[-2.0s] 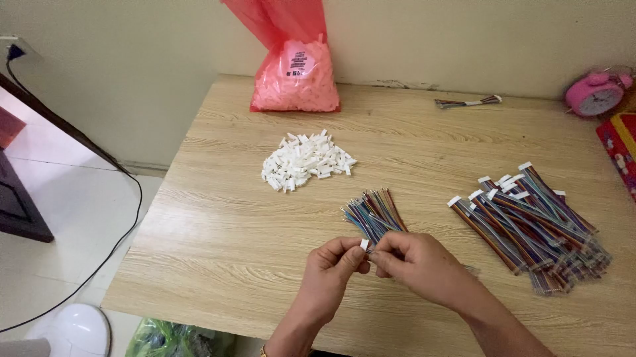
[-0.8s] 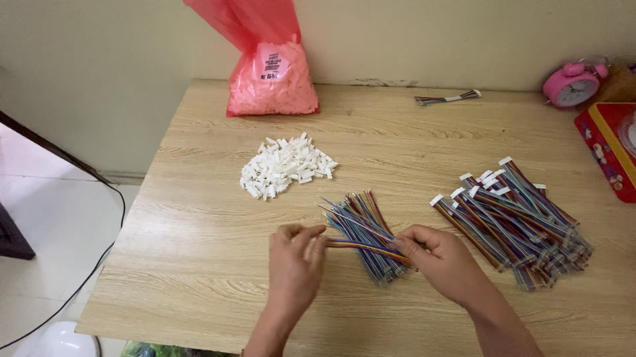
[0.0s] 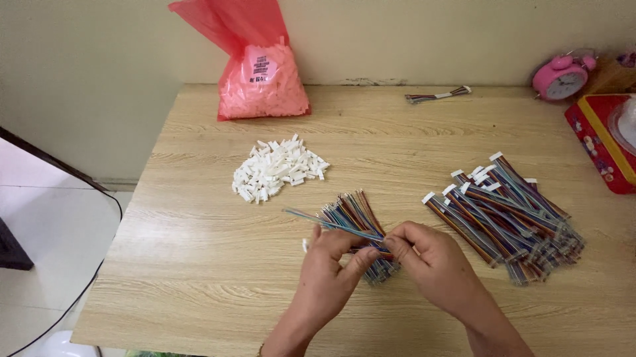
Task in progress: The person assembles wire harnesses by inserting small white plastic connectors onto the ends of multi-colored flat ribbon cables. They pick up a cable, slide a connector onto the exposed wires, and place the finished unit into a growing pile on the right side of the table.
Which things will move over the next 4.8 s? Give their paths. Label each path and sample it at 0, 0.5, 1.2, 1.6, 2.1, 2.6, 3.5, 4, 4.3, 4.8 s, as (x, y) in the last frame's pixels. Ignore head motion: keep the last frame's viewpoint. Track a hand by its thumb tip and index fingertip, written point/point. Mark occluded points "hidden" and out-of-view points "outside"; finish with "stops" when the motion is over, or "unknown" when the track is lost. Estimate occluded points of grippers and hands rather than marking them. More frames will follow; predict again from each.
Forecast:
multicolored ribbon cable with white connector: (362, 241) (358, 241) (358, 241) (374, 252) (378, 256) (371, 251) (382, 265) (376, 259) (379, 261) (383, 261)
left hand: (375, 252)/(373, 244) (378, 243)/(383, 244) (378, 240)/(381, 231) (355, 228)/(359, 232) (335, 222)/(341, 228) (360, 235)/(364, 242) (361, 235)/(370, 238) (366, 239)/(374, 237) (363, 236)/(373, 242) (353, 232)/(371, 241)
right hand: (388, 243)/(386, 249) (391, 245)/(387, 249) (393, 243)/(393, 248) (408, 252)/(409, 253) (429, 252)/(426, 263) (374, 242)/(371, 235) (387, 247)/(383, 249) (381, 248)/(376, 250) stops

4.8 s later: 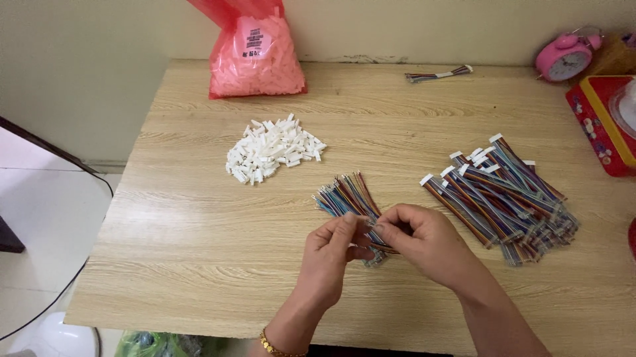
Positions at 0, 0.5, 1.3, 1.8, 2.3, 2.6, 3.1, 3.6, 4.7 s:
multicolored ribbon cable with white connector: (380, 246) (386, 243) (366, 240) (365, 242) (365, 240) (366, 241) (370, 242) (370, 242) (464, 213)
left hand: (350, 216)/(367, 226) (344, 228)/(340, 211) (344, 225)/(357, 228) (345, 226)/(355, 229) (346, 226)/(357, 230) (350, 229)/(360, 229) (356, 228)/(363, 233) (355, 229)/(364, 229) (294, 213)/(302, 198)
right hand: (379, 229)/(377, 233) (383, 227)/(377, 230) (368, 237)/(377, 240) (370, 236)/(378, 240) (368, 237)/(375, 240) (372, 237)/(379, 241) (374, 234)/(380, 237) (370, 235)/(376, 237) (433, 196)/(439, 205)

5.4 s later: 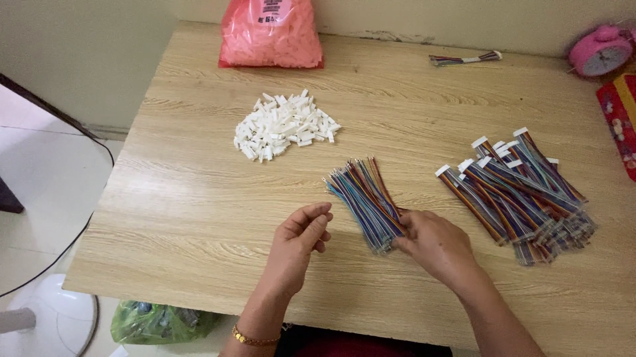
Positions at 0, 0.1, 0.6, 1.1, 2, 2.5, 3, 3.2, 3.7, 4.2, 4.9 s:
multicolored ribbon cable: (396, 214) (399, 218) (422, 169) (360, 192) (369, 191) (370, 194) (374, 198) (375, 200) (400, 218) (396, 210) (398, 215)
left hand: (323, 219)/(330, 208) (324, 219)/(332, 208) (354, 224)/(360, 226) (391, 212)/(399, 222) (385, 215)/(388, 224) (389, 213)/(396, 228) (386, 209)/(392, 223) (381, 208)/(388, 220) (343, 189)/(352, 189) (382, 208)/(383, 219) (372, 208)/(387, 210)
right hand: (392, 246)/(404, 227) (392, 250)/(405, 225) (455, 206)/(453, 208) (404, 229)/(399, 222) (409, 226)/(406, 233) (414, 230)/(410, 236) (417, 234)/(414, 240) (418, 236)/(414, 242) (445, 248)/(443, 258) (399, 225)/(397, 211) (393, 227)/(390, 231)

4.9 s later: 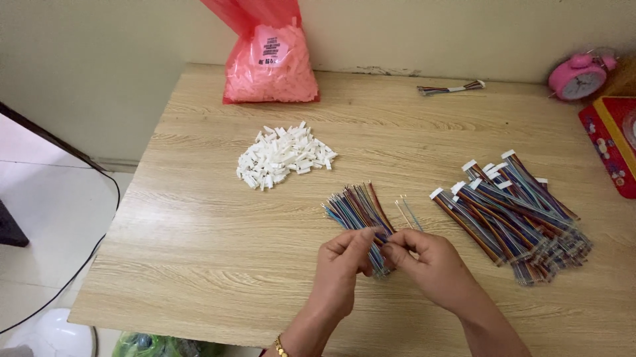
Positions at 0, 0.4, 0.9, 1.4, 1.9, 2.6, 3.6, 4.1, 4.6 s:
multicolored ribbon cable: (393, 238) (393, 240) (411, 228) (419, 196) (398, 189) (395, 211) (412, 214) stops
small white plastic connector: hidden hidden hidden hidden (339, 177) (346, 210) (354, 214) stops
left hand: (367, 232)/(381, 234) (374, 235)/(377, 239) (382, 219)/(388, 224) (337, 162)/(320, 162) (341, 182)/(342, 173) (340, 213)/(347, 200) (349, 216)/(355, 205) (350, 216)/(355, 204) (354, 217)/(359, 204)
right hand: (389, 250)/(386, 254) (390, 251)/(387, 257) (395, 229)/(390, 234) (398, 194)/(400, 208) (377, 192)/(378, 202) (363, 222)/(373, 231) (372, 226)/(384, 231) (376, 224)/(383, 229) (377, 225)/(387, 228)

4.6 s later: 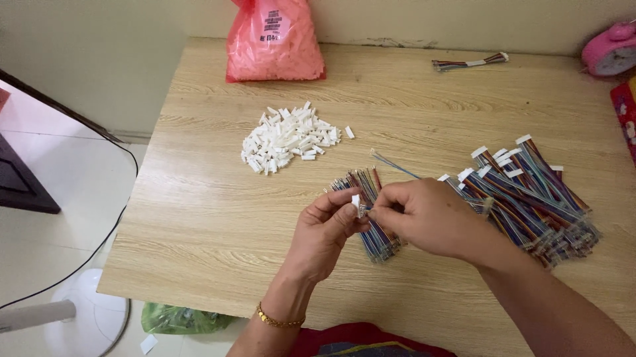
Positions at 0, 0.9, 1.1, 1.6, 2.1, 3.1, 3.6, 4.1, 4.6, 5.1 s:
left hand: (351, 206)/(356, 193) (353, 207)/(359, 191) (354, 208)/(359, 194) (357, 208)/(362, 194) (361, 212)/(365, 198) (356, 209)/(362, 197) (357, 211)/(362, 200) (358, 208)/(363, 197) (355, 210)/(360, 199) (358, 214)/(363, 204)

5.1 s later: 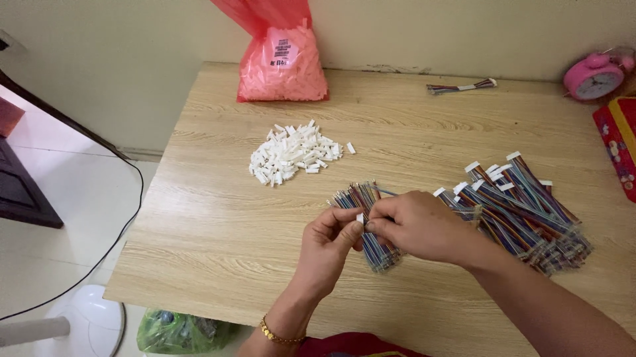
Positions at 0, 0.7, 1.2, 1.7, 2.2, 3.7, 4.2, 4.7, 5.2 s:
multicolored ribbon cable: (409, 222) (379, 214) (373, 206) (351, 212) (375, 234) (371, 241) (371, 236) (366, 235) (365, 235)
small white plastic connector: (360, 220) (323, 207) (318, 210) (319, 223) (319, 236) hidden (345, 222) (348, 225) (347, 228)
left hand: (359, 224)/(364, 215) (320, 210)/(324, 199) (318, 209)/(326, 201) (373, 216)/(373, 207) (324, 208)/(330, 212) (347, 212)/(350, 213) (340, 223)/(347, 228) stops
right hand: (366, 229)/(377, 233) (425, 205)/(425, 202) (411, 198)/(407, 205) (386, 214)/(379, 220) (424, 222)/(421, 228) (363, 219)/(362, 223) (366, 220)/(369, 224) (366, 222)/(374, 227) (363, 229)/(372, 232)

